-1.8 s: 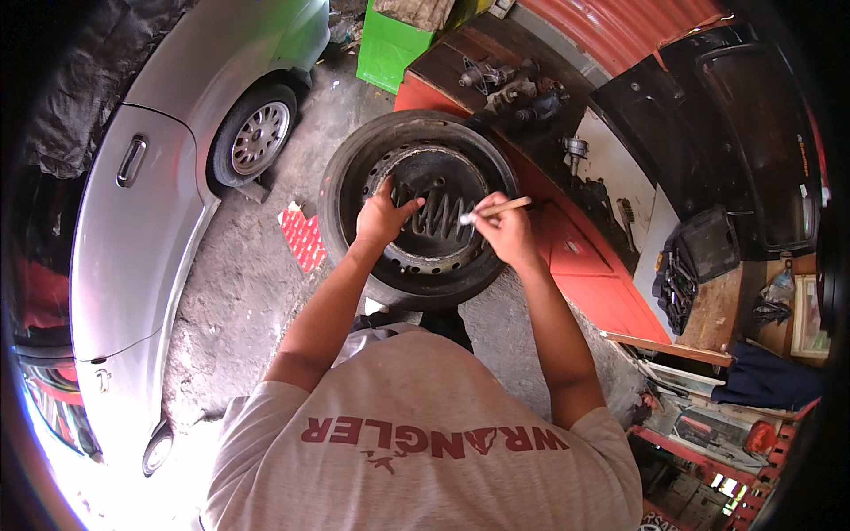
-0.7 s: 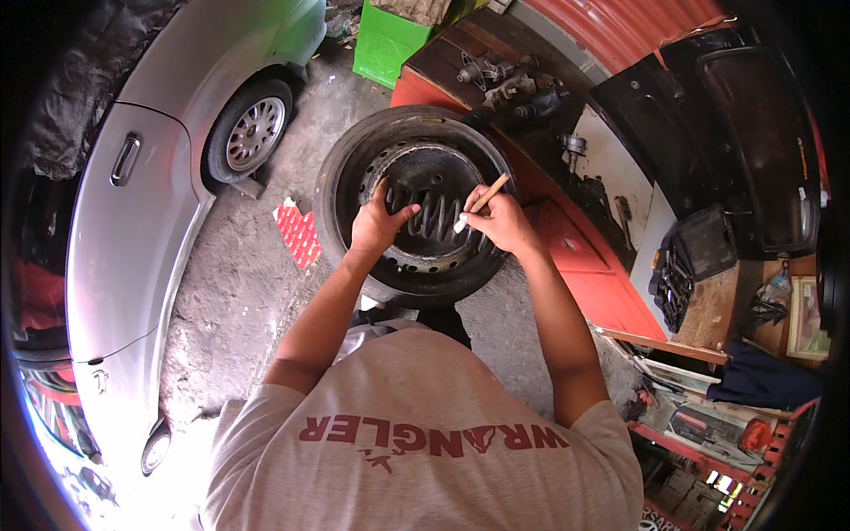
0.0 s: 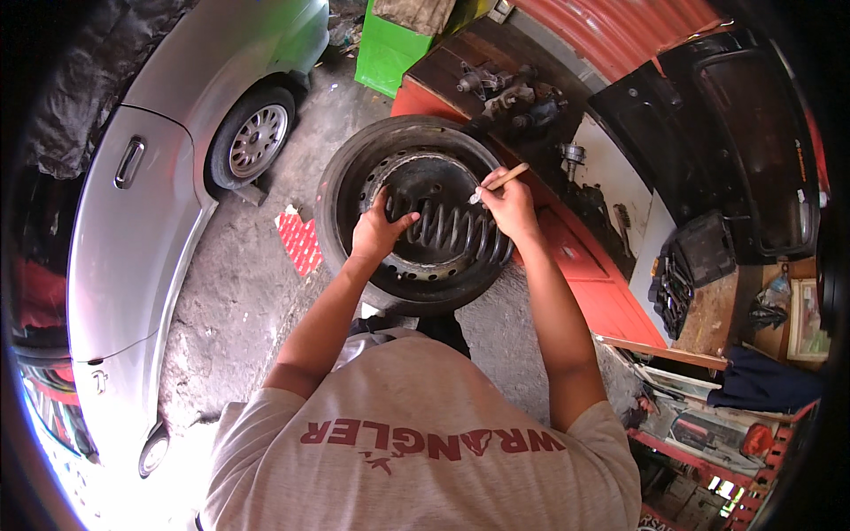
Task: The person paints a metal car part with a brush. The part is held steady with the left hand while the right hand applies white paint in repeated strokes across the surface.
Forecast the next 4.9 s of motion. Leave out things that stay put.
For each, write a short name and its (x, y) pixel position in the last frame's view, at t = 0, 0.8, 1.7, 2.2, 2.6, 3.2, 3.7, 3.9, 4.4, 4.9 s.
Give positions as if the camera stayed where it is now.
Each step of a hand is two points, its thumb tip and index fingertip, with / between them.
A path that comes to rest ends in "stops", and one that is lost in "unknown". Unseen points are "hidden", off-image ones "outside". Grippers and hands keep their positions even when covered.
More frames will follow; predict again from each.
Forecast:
wooden-handled paintbrush: (499, 182) (486, 185) (464, 184) (456, 185) (469, 191) (463, 192) (456, 190) (456, 197) (486, 188) (479, 193)
right hand: (478, 189)/(485, 186) (465, 196)/(473, 192) (449, 201)/(460, 194) (451, 205)/(444, 180) (463, 209)/(462, 200) (461, 213)/(458, 200) (457, 211)/(452, 201) (455, 217)/(453, 209) (471, 202)/(475, 193) (465, 202)/(470, 193)

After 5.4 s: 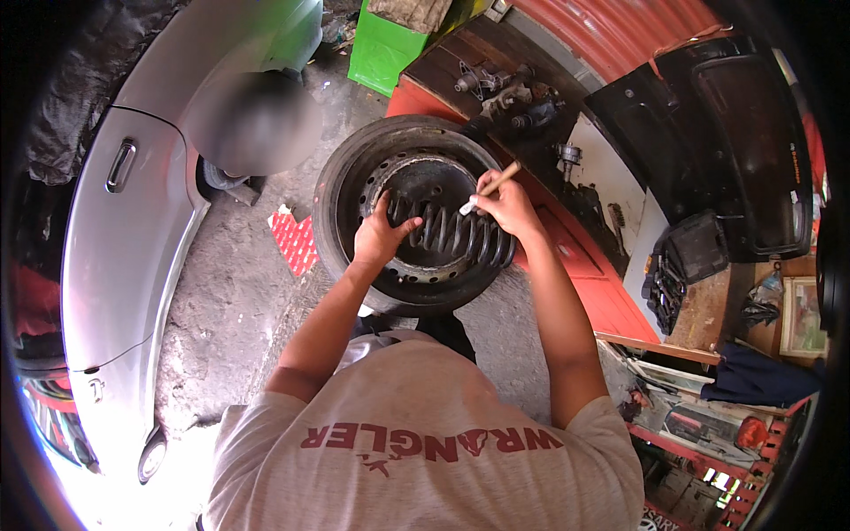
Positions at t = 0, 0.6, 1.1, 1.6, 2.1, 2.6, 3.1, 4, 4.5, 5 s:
wooden-handled paintbrush: (490, 189) (490, 195) (485, 183) (481, 183) (488, 192) (503, 213) (538, 232) (520, 236) (520, 235) (518, 245)
left hand: (421, 222)/(384, 190) (422, 220)/(386, 192) (422, 219)/(385, 191) (422, 220)/(385, 191) (423, 219)/(387, 191) (418, 219)/(383, 192) (407, 218)/(375, 189) (374, 198)/(340, 182) (381, 180)/(365, 176) (375, 200)/(370, 208)
right hand: (471, 199)/(478, 193) (477, 207)/(486, 201) (470, 197)/(479, 192) (470, 196)/(478, 191) (474, 209)/(481, 201) (486, 222)/(492, 216) (528, 225)/(528, 215) (524, 228)/(509, 222) (515, 225)/(504, 226) (516, 240)/(509, 234)

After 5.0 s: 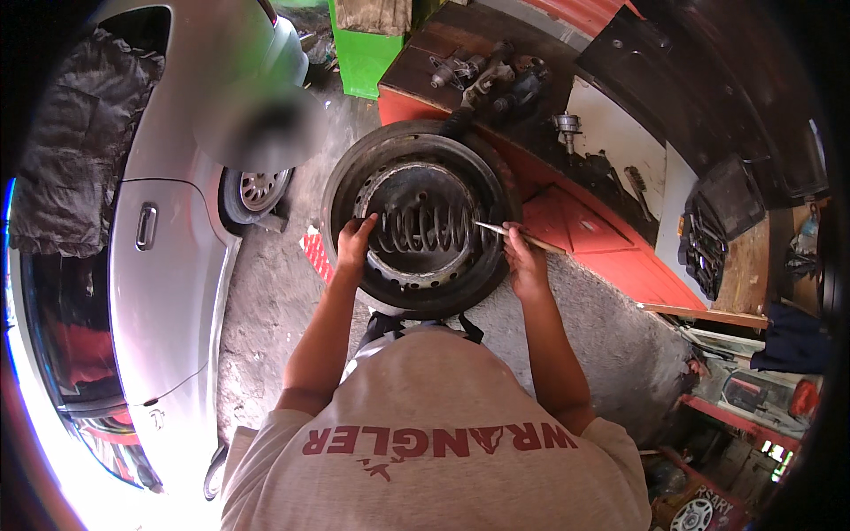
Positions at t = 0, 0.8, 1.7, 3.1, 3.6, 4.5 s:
wooden-handled paintbrush: (518, 236) (510, 238) (482, 224) (481, 215) (478, 220) (468, 210)
left hand: (371, 216)/(372, 222) (396, 224)/(370, 207) (414, 240)/(384, 211) stops
right hand: (513, 231)/(507, 225) (486, 241)/(487, 231) (462, 236)/(464, 227) (457, 228)/(458, 223) (459, 235)/(460, 231) (454, 227)/(457, 223)

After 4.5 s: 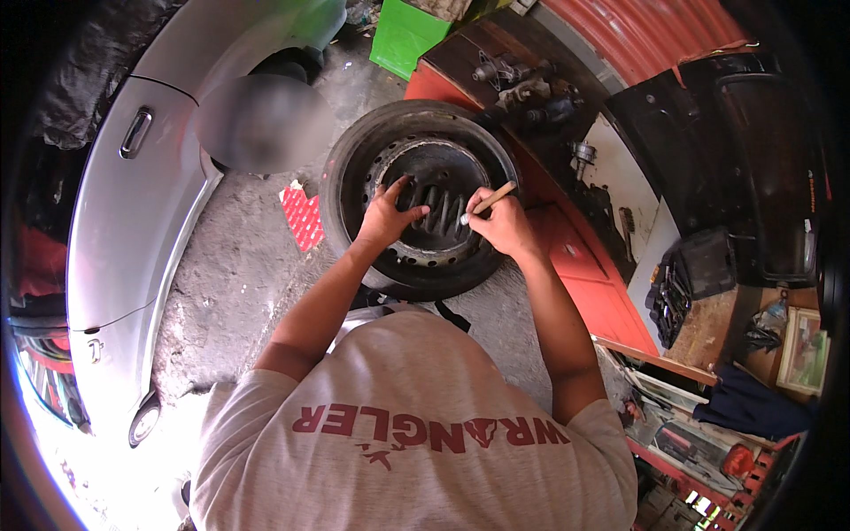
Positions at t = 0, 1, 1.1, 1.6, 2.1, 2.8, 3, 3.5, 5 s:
wooden-handled paintbrush: (489, 200) (491, 183) (490, 190) (499, 184) (492, 195) (495, 188) (484, 185) (474, 161) (492, 165)
left hand: (427, 213)/(404, 178) (430, 213)/(405, 177) (430, 213)/(406, 178) (428, 213)/(405, 178) (423, 213)/(398, 177) (414, 210)/(389, 175) (416, 210)/(390, 176) (417, 210)/(385, 168) unknown
right hand: (470, 213)/(474, 210) (468, 197)/(476, 193) (469, 203)/(476, 199) (477, 199)/(480, 197) (474, 207)/(476, 202) (471, 203)/(475, 198) (468, 201)/(470, 191) (463, 182)/(466, 166) (474, 184)/(478, 178)

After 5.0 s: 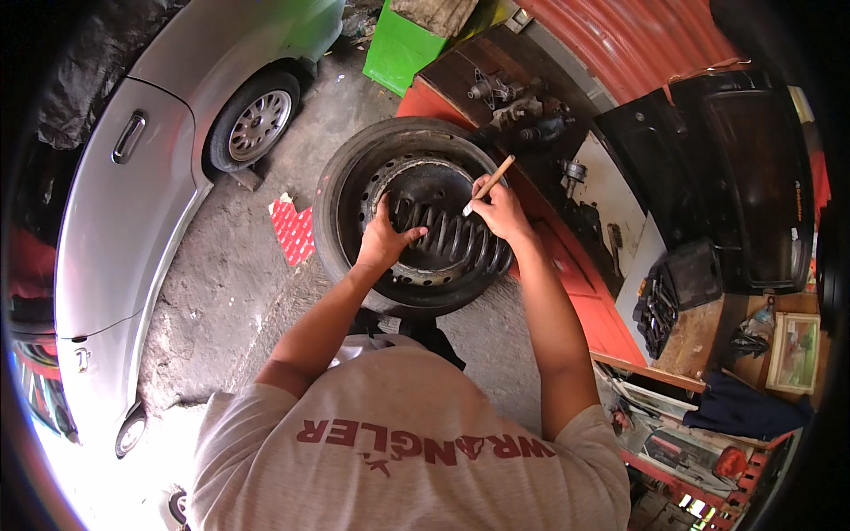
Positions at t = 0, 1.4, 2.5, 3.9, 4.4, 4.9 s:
wooden-handled paintbrush: (489, 185) (535, 257) (493, 243) (481, 250) (485, 216) (481, 206)
right hand: (470, 204)/(474, 197) (519, 249)/(524, 245) (468, 244)/(472, 240) (464, 247)/(468, 244) (461, 228)/(468, 224) (461, 225)/(465, 219)

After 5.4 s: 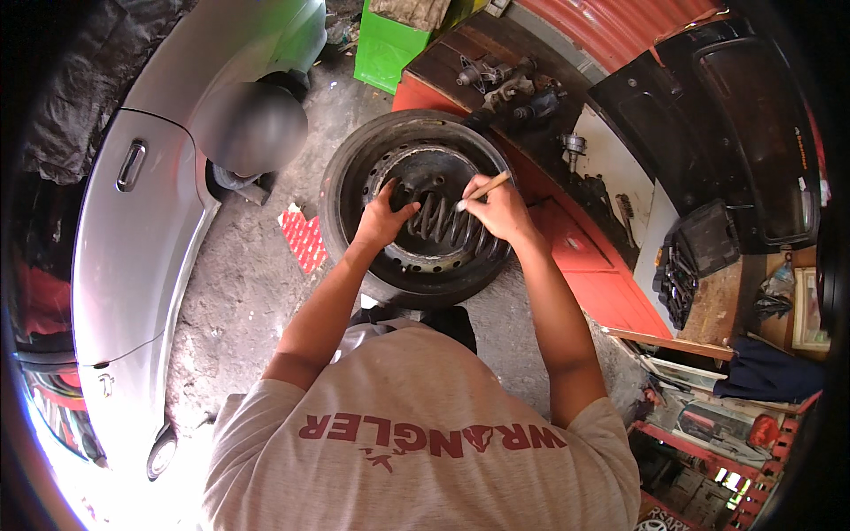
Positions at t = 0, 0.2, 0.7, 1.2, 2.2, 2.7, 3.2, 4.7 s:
wooden-handled paintbrush: (483, 190) (477, 203) (496, 216) (498, 216) (495, 195) (494, 194) (511, 207) (515, 182)
left hand: (420, 206)/(392, 179) (419, 206)/(391, 179) (419, 206)/(392, 178) (416, 206)/(391, 178) (415, 208)/(388, 183) (416, 209)/(393, 183) (442, 204)/(433, 187) (432, 184)/(410, 165)
right hand: (465, 208)/(470, 202) (461, 219)/(466, 212) (475, 222)/(478, 216) (475, 223)/(476, 218) (472, 207)/(472, 203) (473, 205)/(475, 201) (503, 200)/(496, 197) (488, 188)/(494, 181)

